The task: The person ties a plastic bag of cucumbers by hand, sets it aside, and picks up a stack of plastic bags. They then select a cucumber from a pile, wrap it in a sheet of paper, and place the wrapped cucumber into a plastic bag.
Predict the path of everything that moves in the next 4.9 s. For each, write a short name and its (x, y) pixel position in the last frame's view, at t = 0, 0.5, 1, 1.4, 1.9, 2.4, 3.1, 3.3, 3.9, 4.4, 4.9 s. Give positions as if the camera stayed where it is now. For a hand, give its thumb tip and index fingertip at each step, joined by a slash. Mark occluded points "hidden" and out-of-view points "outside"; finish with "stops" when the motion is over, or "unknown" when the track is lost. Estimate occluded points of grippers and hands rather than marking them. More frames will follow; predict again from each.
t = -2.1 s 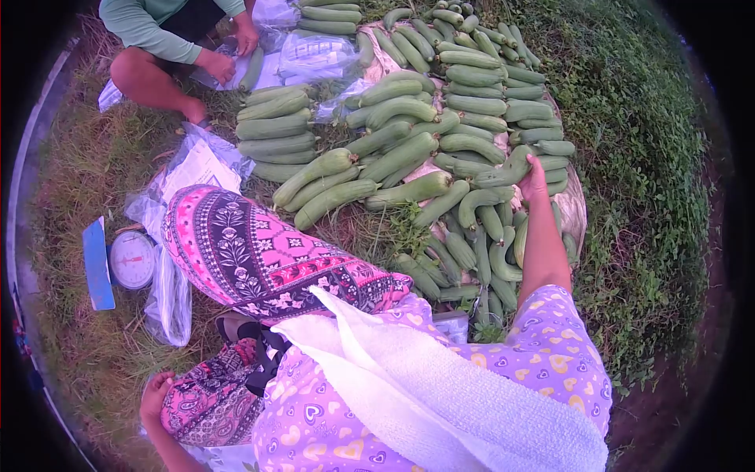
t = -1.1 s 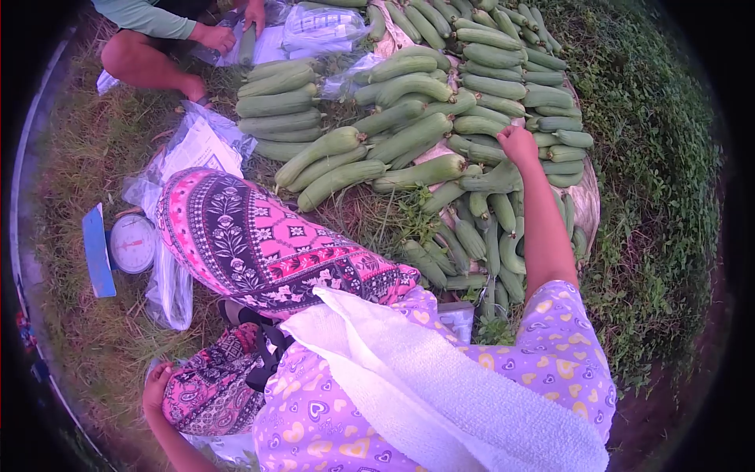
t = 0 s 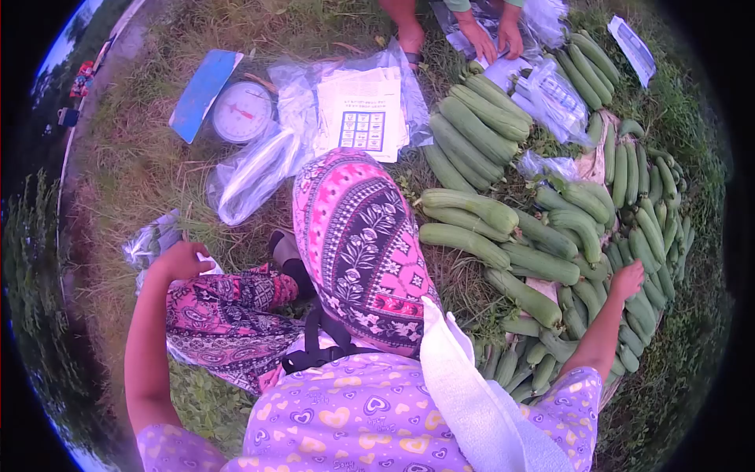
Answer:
green cucumber: hidden (467, 101) (361, 134) (355, 132) (355, 132) (354, 125) (351, 118) (333, 131) (295, 144) (224, 186) (265, 218)
newspaper sheet with blue picture grid: (363, 118) (363, 118) (363, 118) (358, 111) (358, 111) (356, 104) (349, 111) (331, 129) (295, 146) (224, 187) (264, 219)
clear plastic bag: (254, 173) (254, 173) (254, 173) (254, 173) (254, 173) (254, 173) (254, 173) (254, 173) (254, 173) (246, 177) (269, 174)
left hand: (210, 268)/(203, 256) (315, 181)/(315, 173) (338, 164)/(343, 152) (339, 153)/(337, 154) (341, 149)/(339, 146) (342, 133)/(342, 129) (345, 128)/(350, 133) (330, 124)/(339, 125) (287, 130)/(290, 130) (217, 213)/(213, 207) (236, 220)/(231, 222)
right hand: (629, 266)/(636, 260) (499, 119)/(509, 114) (389, 125)/(391, 129) (370, 152)/(369, 144) (373, 146)/(372, 144) (364, 138)/(367, 131) (353, 125)/(350, 107) (333, 138)/(339, 120) (305, 143)/(313, 135) (226, 195)/(222, 173) (257, 224)/(269, 210)

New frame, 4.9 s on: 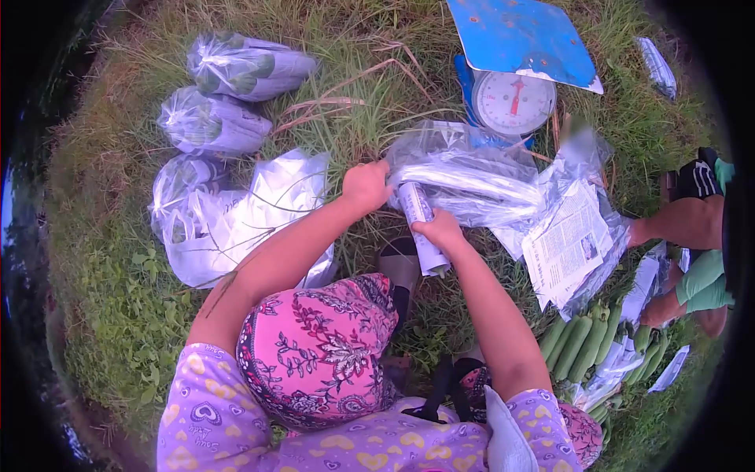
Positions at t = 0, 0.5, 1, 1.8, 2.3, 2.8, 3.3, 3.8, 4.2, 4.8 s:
green cucumber: (421, 224) (419, 206) (404, 194) (413, 195) (420, 209) stops
newspaper sheet with blue picture grid: (422, 228) (419, 205) (404, 196) (412, 196) (420, 209) (420, 209) (420, 209) (423, 213) stops
green cucumber: hidden hidden hidden hidden hidden hidden (572, 425) (572, 422) (619, 369) (558, 263)
left hand: (392, 189)/(381, 179) (393, 198)/(392, 188) (383, 199)/(380, 189) (391, 218)/(392, 196) (406, 206)/(414, 171) (399, 194)/(414, 161) (444, 246)/(458, 215) (472, 288)/(482, 268) (533, 288)/(546, 281) (533, 275)/(545, 268)
right hand: (413, 228)/(430, 217) (420, 194)/(413, 195) (398, 199)/(412, 184) (411, 209)/(424, 197) (651, 375)/(664, 360) (568, 461)/(568, 457) (575, 414)/(571, 427) (574, 436)/(567, 432) (612, 394)/(609, 370) (558, 288)/(562, 267)

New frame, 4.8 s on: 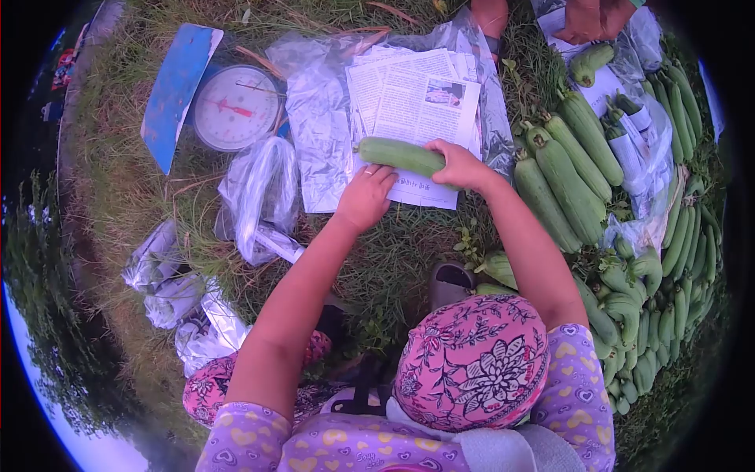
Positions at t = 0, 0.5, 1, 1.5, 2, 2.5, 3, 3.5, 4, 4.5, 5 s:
green cucumber: (407, 157) (420, 160) (421, 140) (366, 187) (304, 206) (282, 240) (284, 232) (283, 223) (277, 222) (286, 233) (286, 233)
newspaper sheet with photo: (422, 133) (424, 127) (421, 122) (367, 181) (309, 203) (289, 235) (286, 231) (284, 223) (277, 222) (287, 229) (287, 229)
left hand: (389, 197)/(395, 178) (398, 169)/(395, 163) (395, 155)/(391, 154) (358, 173)/(366, 162) (296, 191)/(298, 186) (247, 233)/(221, 218) (238, 235)/(227, 223) (237, 234)/(228, 222) (242, 234)/(234, 221) (280, 216)/(253, 196) (316, 224)/(312, 199)
right hand: (432, 178)/(425, 151) (443, 170)/(437, 147) (421, 143)/(410, 124) (375, 178)/(378, 153) (318, 219)/(312, 191) (276, 252)/(283, 219) (275, 236)/(282, 216) (277, 227)/(283, 206) (278, 222)/(285, 213) (377, 124)/(371, 93) (656, 333)/(657, 330)

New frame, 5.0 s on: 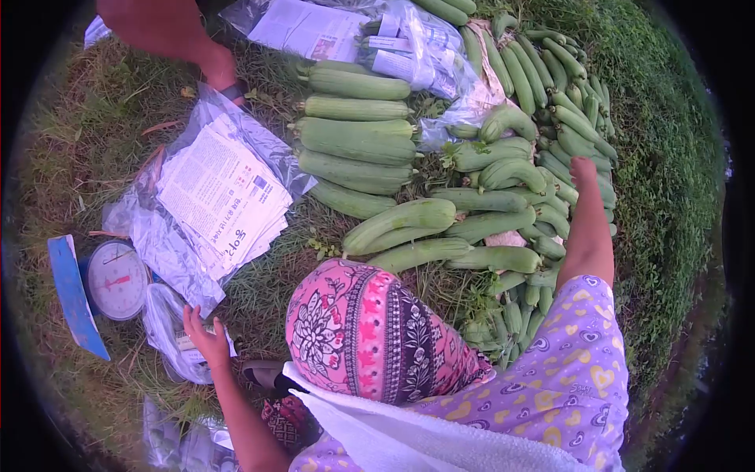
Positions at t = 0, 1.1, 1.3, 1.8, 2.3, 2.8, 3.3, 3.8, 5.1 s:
pale green cucumber: hidden (591, 188) (594, 189) (614, 201) (545, 223) (459, 245) stops
left hand: (213, 322)/(196, 307) (208, 317)/(198, 298) (204, 320)/(193, 302) (202, 334)/(189, 321) (207, 361)/(194, 352) (224, 360)/(212, 348) (206, 352)/(194, 339) (209, 359)/(198, 346) (203, 331)/(193, 315)
right hand: (569, 157)/(568, 154) (548, 173)/(552, 164) (576, 179)/(588, 170) (652, 209)/(642, 205) (590, 196)/(571, 196) (501, 226)/(496, 231) (556, 220)/(557, 207) (553, 224)/(553, 217) (562, 179)/(572, 160)

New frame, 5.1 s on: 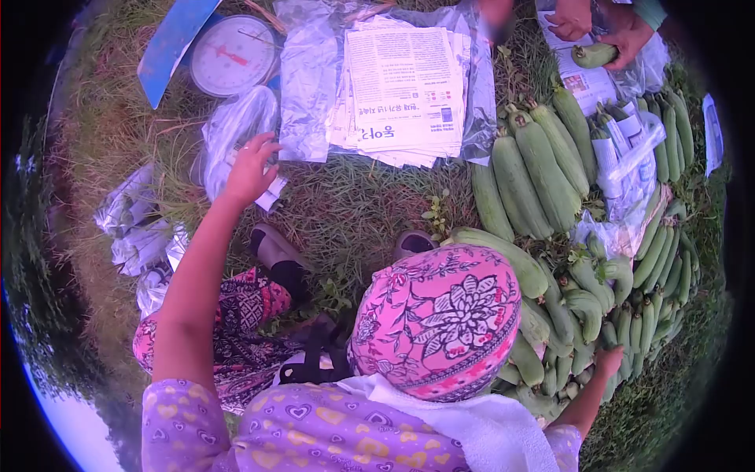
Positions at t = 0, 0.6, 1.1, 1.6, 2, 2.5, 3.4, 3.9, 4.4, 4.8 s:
green cucumber: (609, 339) (506, 112) (401, 109) (389, 116) (389, 116) (389, 116) (391, 122) (392, 123) (393, 127) (388, 118)
newspaper sheet with text columns: (406, 92) (406, 92) (401, 88) (392, 93) (390, 95) (395, 98) (394, 102) (395, 103) (396, 100) (397, 93)
left hand: (271, 168)/(278, 148) (378, 151)/(382, 129) (352, 145)/(362, 137) (341, 160)/(347, 148) (350, 156)/(352, 144) (356, 153)/(355, 149) (355, 151)/(354, 149) (355, 151)/(354, 148) (361, 149)/(358, 146) (371, 110)/(369, 106)
right hand: (603, 349)/(620, 345) (579, 133)/(564, 107) (437, 114)/(442, 94) (406, 161)/(409, 158) (402, 156)/(411, 151) (397, 160)/(404, 156) (425, 155)/(427, 148) (422, 162)/(422, 154) (425, 149)/(429, 147) (401, 131)/(403, 123)

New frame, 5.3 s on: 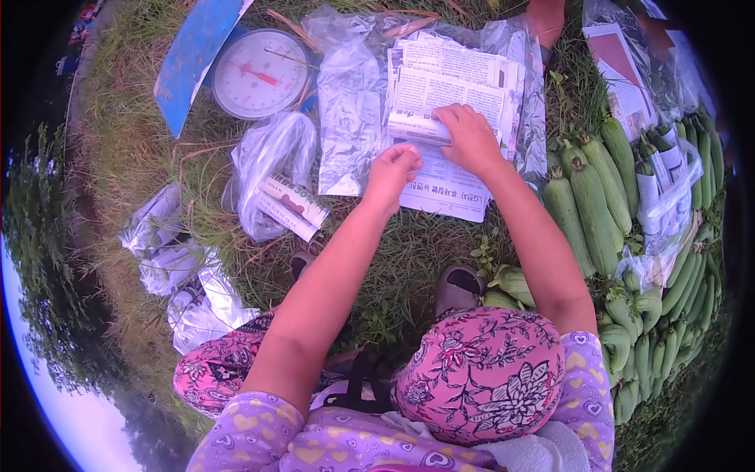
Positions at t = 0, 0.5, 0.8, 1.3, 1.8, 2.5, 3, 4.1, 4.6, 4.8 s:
clear plastic bag: (272, 171) (272, 171) (272, 171) (274, 160) (279, 157) (278, 161) (295, 171) (275, 173) stops
green cucumber: (439, 130) (389, 177) (350, 192) (306, 217) (317, 187) (321, 186) hidden (309, 190) stops
newspaper sheet with text columns: (444, 114) (396, 167) (364, 186) (320, 211) (326, 185) (315, 184) stops
green cucumber: hidden hidden hidden hidden hidden hidden hidden (693, 333) (430, 159) (437, 160)
left hand: (417, 147)/(414, 149) (384, 161)/(387, 142) (339, 176)/(346, 164) (249, 203)/(224, 182) (272, 201)/(264, 186) (301, 195)/(275, 173) (332, 174)/(306, 146) (397, 202)/(405, 171) (396, 212)/(400, 183) (399, 211)/(402, 183)
right hand: (447, 143)/(437, 118) (401, 165)/(409, 129) (350, 215)/(352, 166) (303, 234)/(311, 211) (305, 192)/(309, 171) (342, 206)/(337, 183) (651, 315)/(656, 309) (685, 327)/(694, 338) (424, 179)/(430, 144) (428, 174)/(428, 141)

